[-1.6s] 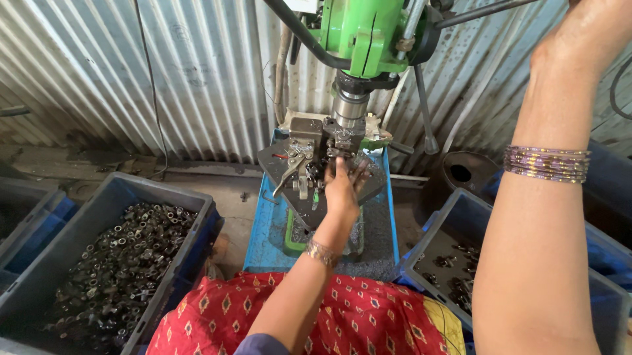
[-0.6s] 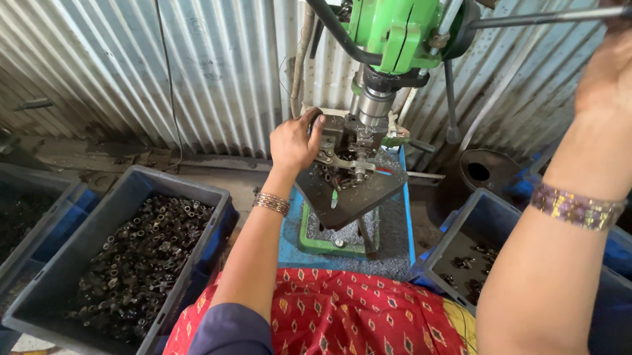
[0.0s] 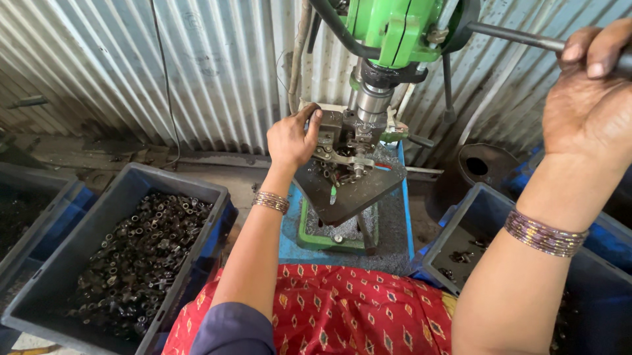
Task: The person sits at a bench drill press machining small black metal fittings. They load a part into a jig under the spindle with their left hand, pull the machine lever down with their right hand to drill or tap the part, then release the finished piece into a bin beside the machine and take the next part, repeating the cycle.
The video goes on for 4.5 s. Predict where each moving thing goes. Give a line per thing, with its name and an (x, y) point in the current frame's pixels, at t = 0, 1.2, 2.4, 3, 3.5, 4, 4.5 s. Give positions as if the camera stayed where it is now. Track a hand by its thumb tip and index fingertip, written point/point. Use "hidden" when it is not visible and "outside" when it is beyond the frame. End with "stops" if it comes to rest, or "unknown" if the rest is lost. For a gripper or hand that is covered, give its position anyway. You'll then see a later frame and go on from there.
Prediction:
drill press feed lever: (541, 42) (535, 53) (528, 62) (526, 66) (523, 67) (518, 70) (506, 76)
right hand: (595, 43)/(597, 69) (600, 55)/(594, 80) (599, 69)/(589, 90) (600, 75)/(586, 94) (600, 78)/(585, 96) (599, 88)/(583, 104) (595, 101)/(572, 107)

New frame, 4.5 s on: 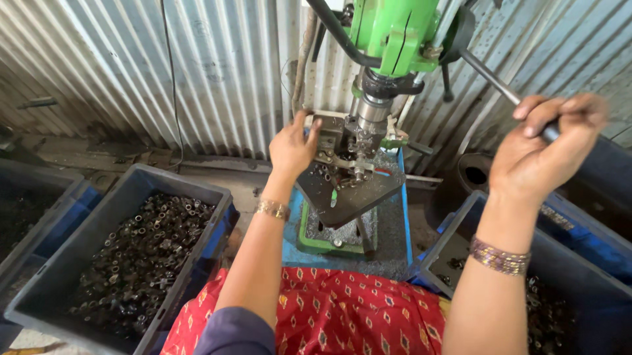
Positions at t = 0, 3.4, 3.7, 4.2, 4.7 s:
drill press feed lever: (502, 87) (526, 23) (532, 45) (529, 52) (526, 56)
left hand: (319, 121)/(307, 113) (332, 123)/(319, 112) (330, 121)/(319, 110) stops
right hand: (585, 112)/(564, 117) (631, 26)/(606, 23) (612, 59)/(586, 56) (607, 67)/(580, 66) (602, 72)/(578, 71)

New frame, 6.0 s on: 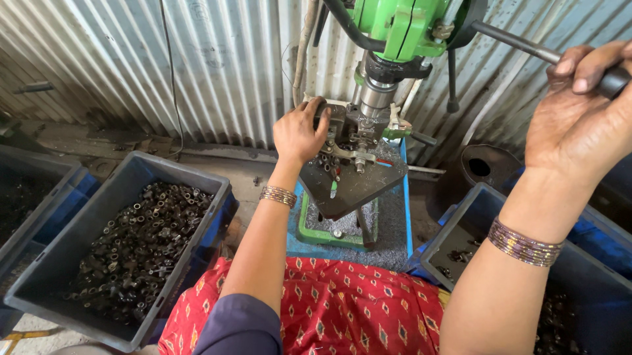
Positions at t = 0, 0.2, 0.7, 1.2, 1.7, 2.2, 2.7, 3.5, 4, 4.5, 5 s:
drill press feed lever: (537, 50) (536, 52) (534, 55) (533, 58) (532, 61) (530, 63) (520, 71) outside outside outside outside
small black metal fitting: hidden hidden hidden hidden hidden hidden hidden hidden hidden (354, 152) (384, 156)
left hand: (327, 110)/(320, 100) (327, 110)/(319, 99) (327, 110)/(319, 99) (327, 110)/(320, 100) (327, 111)/(320, 99) (327, 110)/(320, 99) (327, 111)/(320, 99) (356, 149)/(368, 142) (437, 189)/(424, 171) (381, 173)/(374, 164) (399, 170)/(385, 163)
right hand: (614, 70)/(592, 75) (614, 71)/(592, 76) (611, 73)/(588, 81) (609, 78)/(590, 87) (608, 82)/(589, 94) (605, 88)/(588, 101) (595, 104)/(578, 118) outside unknown

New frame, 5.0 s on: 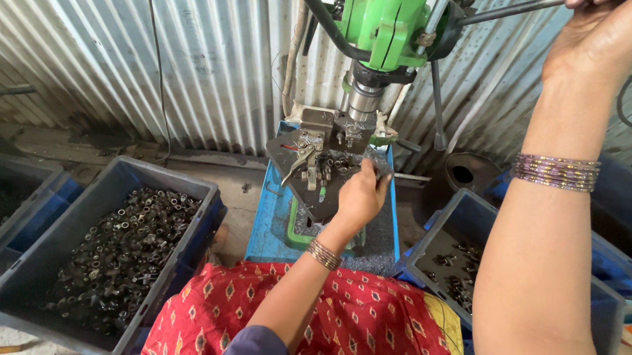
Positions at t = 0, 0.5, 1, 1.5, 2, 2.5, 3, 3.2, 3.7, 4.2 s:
drill press feed lever: (523, 8) (524, 8) (528, 12) (532, 16) (522, 47) (521, 53) (518, 57) (518, 58) stops
small black metal fitting: (371, 162) (350, 157) (352, 149) hidden hidden hidden hidden hidden hidden hidden
left hand: (386, 176)/(373, 169) (347, 160)/(351, 156) (350, 148)/(361, 146) (328, 118)/(308, 96) (326, 117)/(312, 104) (323, 117)/(311, 104) stops

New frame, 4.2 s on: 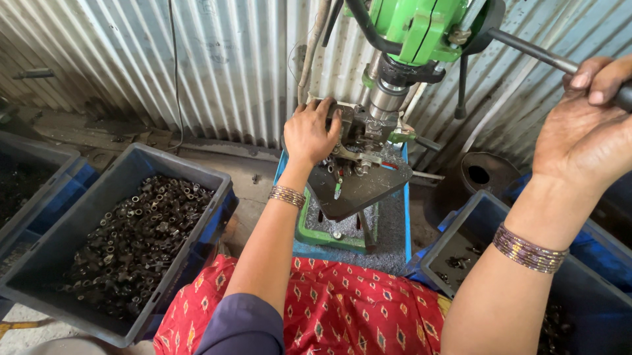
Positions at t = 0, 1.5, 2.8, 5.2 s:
drill press feed lever: (554, 60) (550, 66) (543, 74) (547, 5)
left hand: (337, 113)/(329, 98) (337, 113)/(329, 99) (335, 113)/(327, 98) (369, 180)/(372, 169)
right hand: (630, 73)/(602, 102) (614, 86)/(591, 110) (610, 100)/(589, 119) outside

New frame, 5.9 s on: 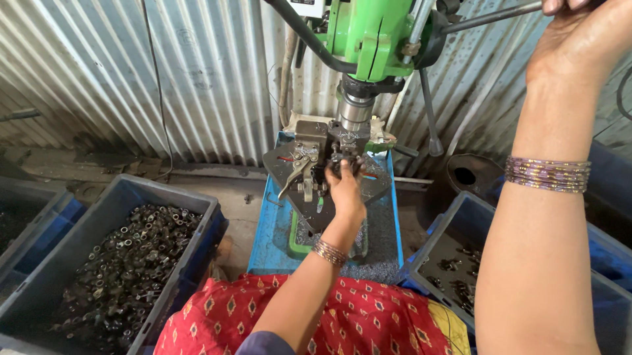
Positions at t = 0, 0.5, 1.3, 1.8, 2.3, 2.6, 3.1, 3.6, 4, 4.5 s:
drill press feed lever: (504, 15) (505, 16) (513, 48) (509, 55) (507, 60) (507, 62) (505, 64) (504, 66) (503, 69) (499, 70)
metal toggle clamp: (301, 170) (315, 166) (328, 168) stops
left hand: (343, 162)/(336, 159) (320, 161)/(316, 145) (313, 120)/(303, 118) (309, 120)/(303, 117) stops
right hand: outside/(590, 10) outside/(594, 14) (577, 51)/(556, 76) (565, 66)/(546, 91) (562, 71)/(542, 94) (560, 75)/(541, 97) (558, 79)/(541, 101) (556, 84)/(540, 104) (555, 88)/(539, 108) (552, 94)/(538, 112)

